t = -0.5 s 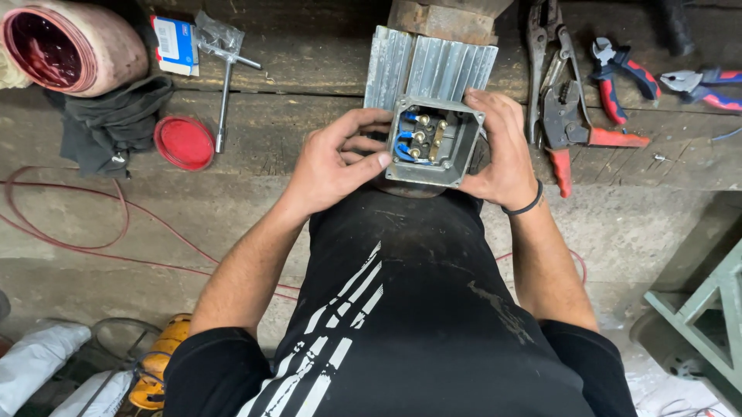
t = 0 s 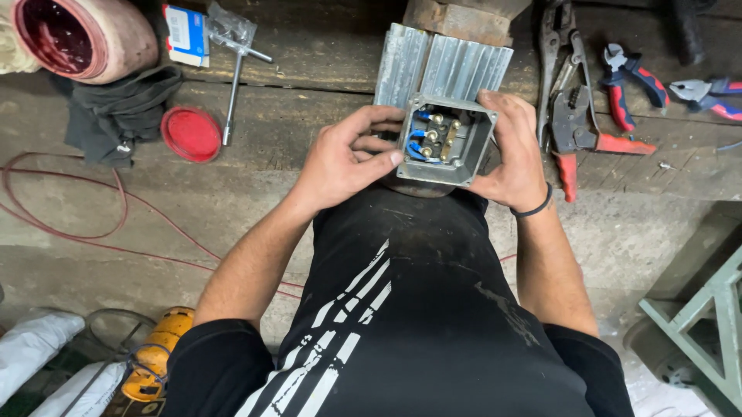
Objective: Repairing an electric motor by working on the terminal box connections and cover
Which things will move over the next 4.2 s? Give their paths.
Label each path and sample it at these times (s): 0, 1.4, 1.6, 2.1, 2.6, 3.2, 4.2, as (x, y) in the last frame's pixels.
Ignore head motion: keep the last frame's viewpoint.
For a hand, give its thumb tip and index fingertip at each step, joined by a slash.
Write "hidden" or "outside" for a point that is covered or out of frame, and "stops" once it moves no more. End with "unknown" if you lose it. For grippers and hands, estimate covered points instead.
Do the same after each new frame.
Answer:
left hand: (397, 157)/(399, 111) (256, 62)/(259, 28) (289, 75)/(294, 42) (346, 129)/(345, 98) (358, 165)/(344, 161) (358, 167)/(349, 148) (390, 108)/(412, 86)
right hand: (441, 174)/(478, 99) (495, 180)/(524, 156) (513, 182)/(540, 161) (589, 150)/(608, 133) (650, 95)/(657, 83) (467, 128)/(487, 74) (593, 221)/(625, 205)

